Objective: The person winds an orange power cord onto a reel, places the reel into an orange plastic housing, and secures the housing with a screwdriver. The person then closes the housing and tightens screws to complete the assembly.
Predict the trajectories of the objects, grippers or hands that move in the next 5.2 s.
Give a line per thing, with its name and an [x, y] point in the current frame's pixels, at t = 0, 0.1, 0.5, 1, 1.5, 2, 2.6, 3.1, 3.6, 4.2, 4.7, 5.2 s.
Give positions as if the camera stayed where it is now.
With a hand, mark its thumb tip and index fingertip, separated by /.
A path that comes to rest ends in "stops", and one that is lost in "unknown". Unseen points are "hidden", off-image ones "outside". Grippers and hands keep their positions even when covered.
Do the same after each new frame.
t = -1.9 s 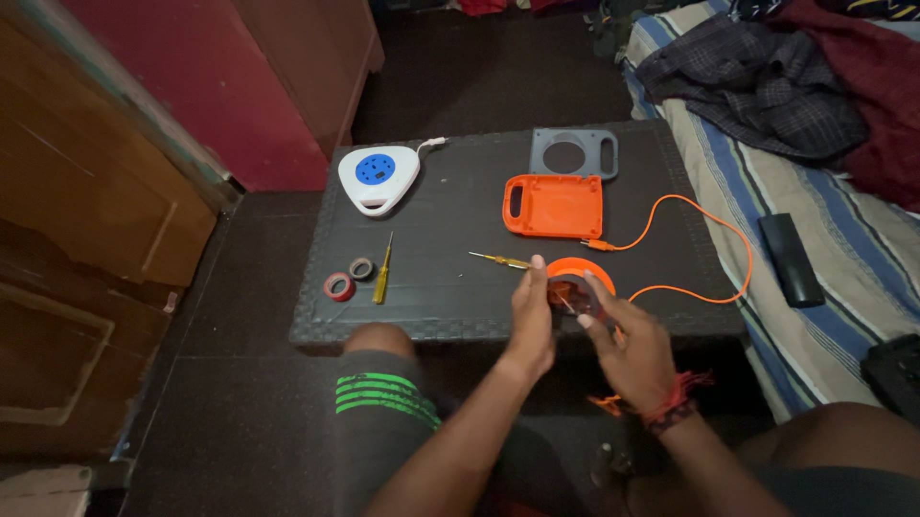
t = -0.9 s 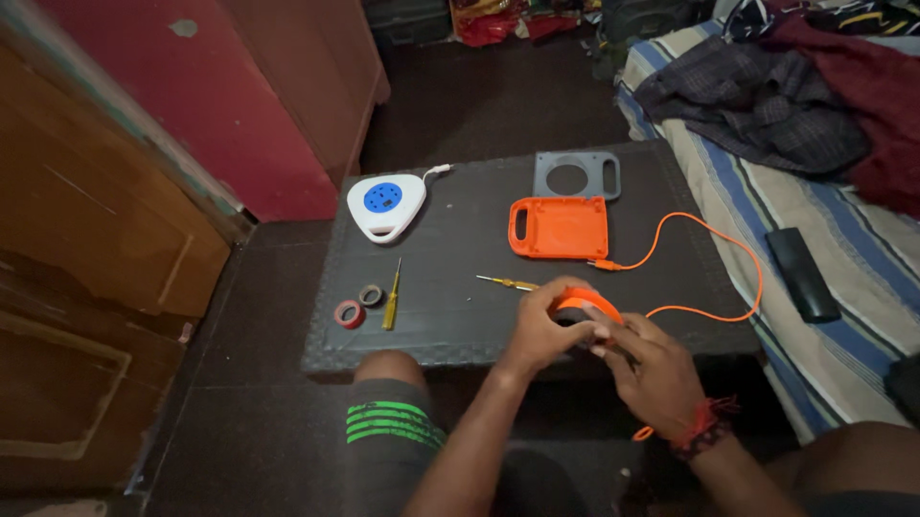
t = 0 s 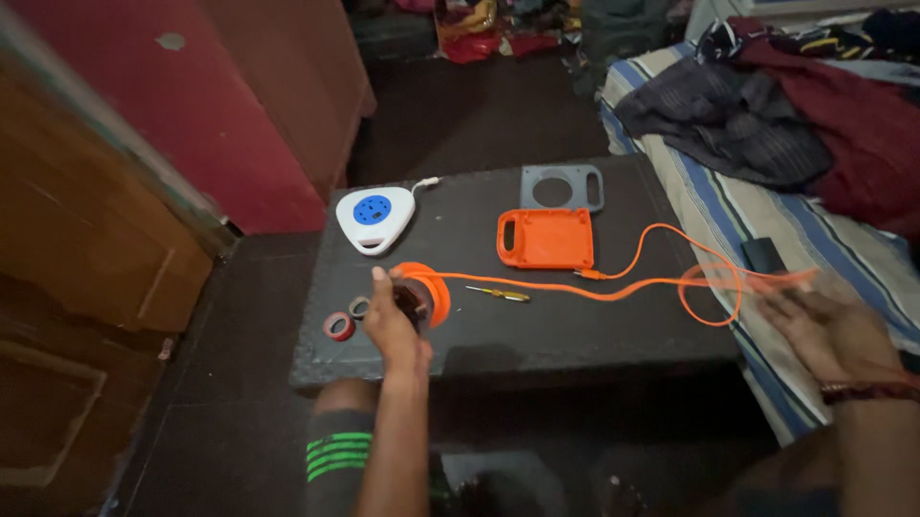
orange reel disc with socket: [423, 293] [445, 305] [521, 348] [522, 339] [572, 335] [573, 332] [569, 310] [573, 327] [535, 309] [527, 305] [547, 304] [546, 306]
dark grey reel cylinder: [408, 303] [432, 317] [509, 366] [507, 353] [590, 347] [569, 354] [553, 327] [570, 350] [523, 322] [510, 318] [526, 312] [523, 314]
orange power cord with plug: [690, 281] [685, 276] [700, 334] [685, 341] [694, 343] [693, 351] [700, 341] [714, 349] [720, 341] [712, 336] [717, 330] [723, 337]
left hand: [375, 274]/[399, 270] [403, 280]/[421, 285] [511, 332]/[516, 338] [478, 314]/[492, 297] [558, 330]/[569, 321] [571, 317]/[573, 306] [515, 302]/[554, 301] [574, 332]/[563, 299] [489, 281]/[513, 295] [468, 300]/[514, 295] [497, 309]/[531, 303] [499, 299]/[535, 296]
right hand: [825, 284]/[790, 274] [823, 275]/[782, 275] [574, 364]/[582, 304] [536, 381]/[524, 341] [609, 337]/[602, 317] [579, 355]/[581, 330] [561, 369]/[584, 317] [592, 365]/[576, 325] [564, 373]/[551, 322] [551, 398]/[549, 324] [576, 380]/[554, 323] [572, 369]/[558, 338]

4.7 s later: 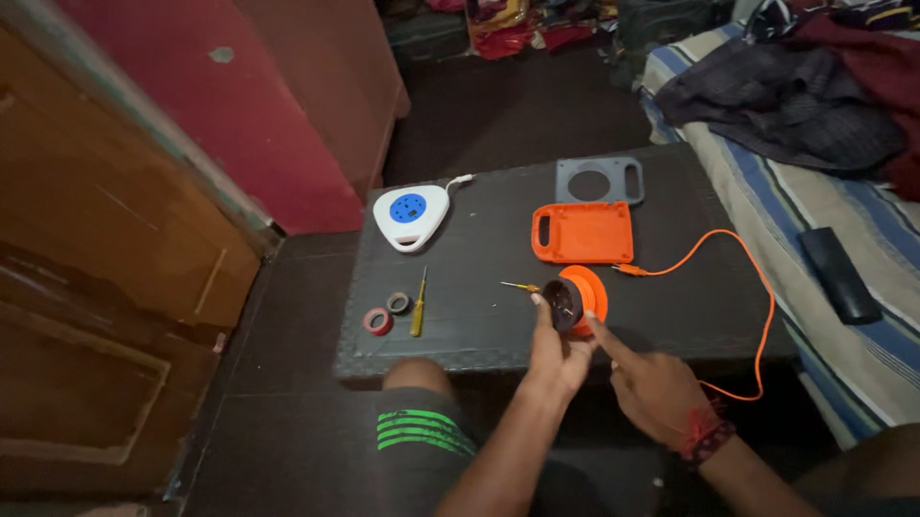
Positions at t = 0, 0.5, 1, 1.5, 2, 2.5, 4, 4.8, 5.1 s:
orange reel disc with socket: [584, 296] [584, 298] [606, 300] [612, 321] [605, 347] [606, 343] [617, 331] stops
dark grey reel cylinder: [562, 304] [560, 306] [601, 314] [631, 317] [627, 330] [628, 330] [643, 338] [639, 344] [638, 345]
orange power cord with plug: [768, 319] [775, 326] [774, 328] [772, 344] [772, 356] stops
left hand: [532, 302]/[568, 296] [535, 291]/[571, 288] [620, 306]/[591, 290] [613, 305]/[602, 304] [610, 311]/[607, 327] [596, 316]/[599, 325] [615, 340]/[611, 278] [606, 326]/[627, 296] [608, 324]/[623, 304]
right hand: [617, 371]/[592, 314] [613, 360]/[597, 330] [626, 326]/[634, 285] [652, 318]/[642, 296] [640, 332]/[630, 296] [627, 341]/[636, 305] [626, 380]/[634, 298] [612, 378]/[644, 310] [608, 378]/[645, 316]

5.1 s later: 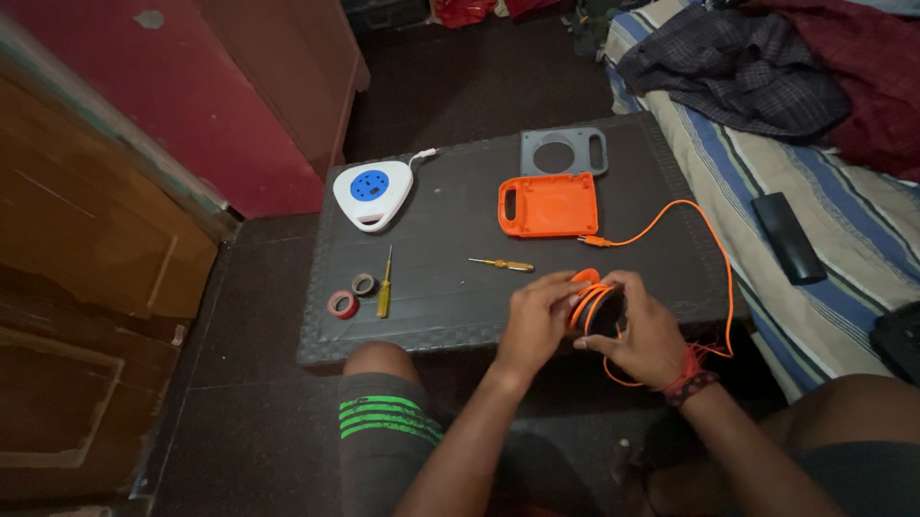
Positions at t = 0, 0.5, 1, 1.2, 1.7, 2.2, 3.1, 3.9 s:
orange reel disc with socket: [582, 296] [578, 289] [585, 284] [588, 285] [586, 286] [586, 283] [582, 305] [562, 314]
dark grey reel cylinder: [604, 312] [608, 306] [607, 302] [606, 303] [606, 301] [609, 300] [612, 307] [584, 307]
left hand: [574, 292]/[588, 271] [581, 294]/[574, 284] [563, 300]/[576, 291] [570, 290]/[575, 278] [581, 294]/[586, 261] [568, 298]/[580, 278] [579, 300]/[572, 303] [588, 304]/[577, 275]
right hand: [575, 345]/[610, 283] [581, 340]/[608, 274] [582, 330]/[612, 272] [577, 327]/[612, 270] [581, 325]/[613, 273] [584, 321]/[615, 280] [598, 300]/[613, 293] [613, 293]/[618, 273]

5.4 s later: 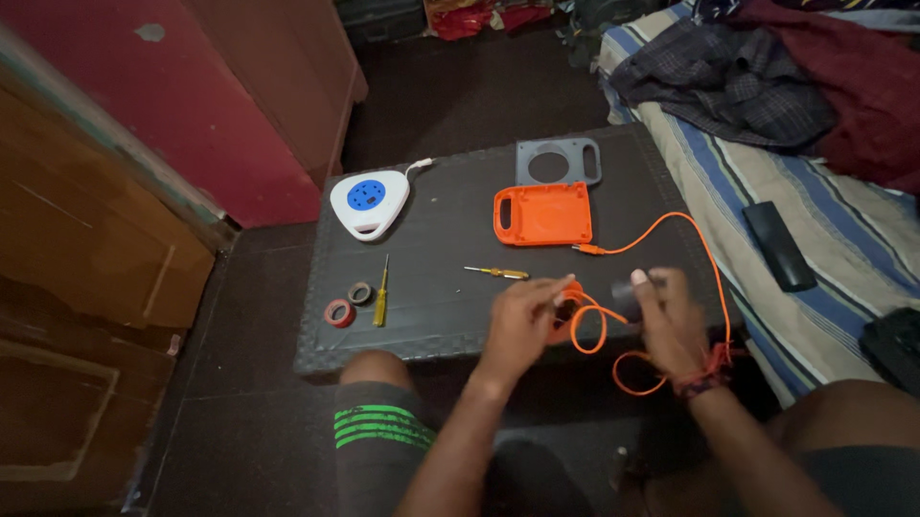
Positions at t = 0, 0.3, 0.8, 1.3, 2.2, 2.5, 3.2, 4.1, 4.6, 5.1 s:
orange reel disc with socket: [563, 309] [524, 287] [544, 287] [585, 316] [593, 328] [595, 323] [596, 338] [601, 320] [599, 324] [593, 321]
dark grey reel cylinder: [635, 299] [826, 268] [721, 286] [630, 296] [656, 306] [637, 321] [623, 332] [631, 318] [631, 316] [618, 320]
orange power cord with plug: [641, 359] [681, 306] [618, 352] [634, 386] [622, 398] [604, 397] stops
left hand: [558, 294]/[573, 269] [499, 265]/[503, 246] [537, 275]/[522, 245] [585, 314]/[582, 270] [567, 307]/[585, 301] [578, 309]/[578, 295] [576, 305]/[592, 297] [601, 330]/[597, 302] [601, 331]/[596, 297] [585, 324]/[569, 285]
right hand: [641, 280]/[649, 282] [855, 262]/[782, 251] [743, 262]/[730, 264] [645, 293]/[635, 272] [668, 284]/[653, 294] [649, 293]/[637, 300] [619, 310]/[621, 305] [646, 292]/[629, 310] [627, 312]/[643, 287] [639, 356]/[606, 293]

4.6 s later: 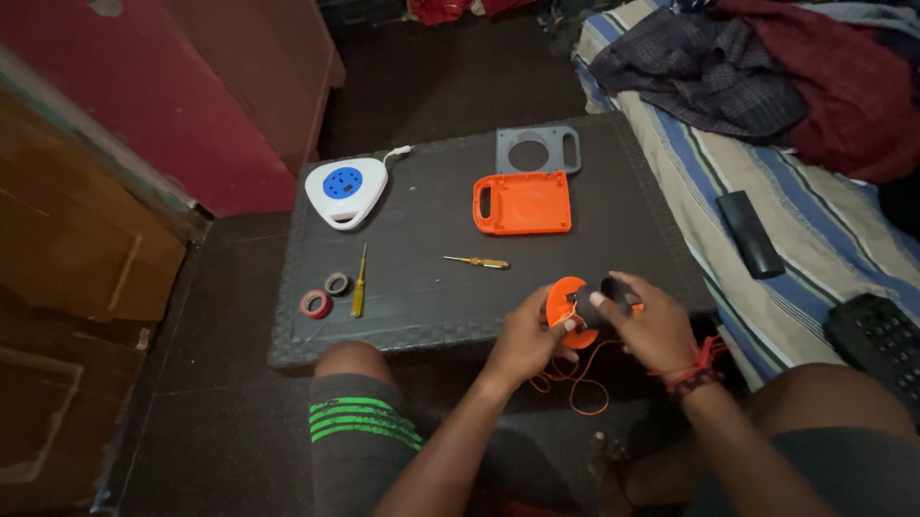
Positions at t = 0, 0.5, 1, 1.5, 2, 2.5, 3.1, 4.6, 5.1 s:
orange reel disc with socket: [572, 312] [567, 308] [569, 313] [554, 285] [559, 281] [549, 287] [541, 278] [546, 313] [537, 285]
dark grey reel cylinder: [604, 303] [590, 307] [583, 314] [558, 273] [557, 276] [543, 284] [544, 286] [538, 312] [533, 297]
left hand: [574, 319]/[569, 285] [559, 312]/[543, 274] [560, 303]/[567, 292] [546, 282]/[544, 287] [558, 293]/[535, 278] [561, 300]/[548, 286] [565, 303]/[538, 292] [528, 267]/[543, 290] [496, 277]/[519, 284]
right hand: [600, 299]/[616, 274] [611, 342]/[578, 281] [583, 346]/[570, 278] [570, 316]/[610, 252] [569, 312]/[588, 260] [575, 307]/[581, 286] [572, 303]/[570, 296] [568, 321]/[555, 284] [544, 326]/[559, 290]

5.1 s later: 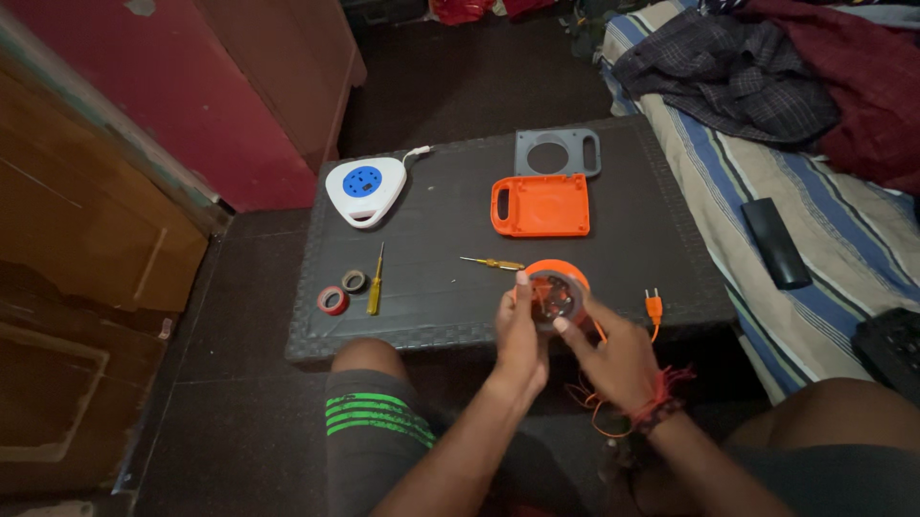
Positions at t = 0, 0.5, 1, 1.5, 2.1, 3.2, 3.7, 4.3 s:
orange reel disc with socket: [556, 287] [563, 298] [559, 292] [573, 314] [576, 307] [562, 309] [573, 296] [578, 303]
dark grey reel cylinder: [552, 299] [561, 321] [551, 309] [580, 338] [563, 322] [569, 331] [572, 317] [574, 323]
orange power cord with plug: [599, 393] [603, 391] [654, 371] [596, 395] [607, 388] [597, 391] [615, 382] [612, 391]
left hand: [516, 277]/[538, 286] [582, 301]/[575, 282] [518, 277]/[537, 263] [589, 321]/[582, 303] [563, 294]/[578, 287] [580, 301]/[577, 294] [588, 306]/[582, 281] [588, 314]/[578, 286]
right hand: [562, 329]/[578, 293] [580, 328]/[573, 291] [567, 343]/[580, 288] [595, 320]/[574, 295] [582, 332]/[586, 283] [586, 329]/[580, 290] [610, 323]/[608, 280] [590, 335]/[599, 284]

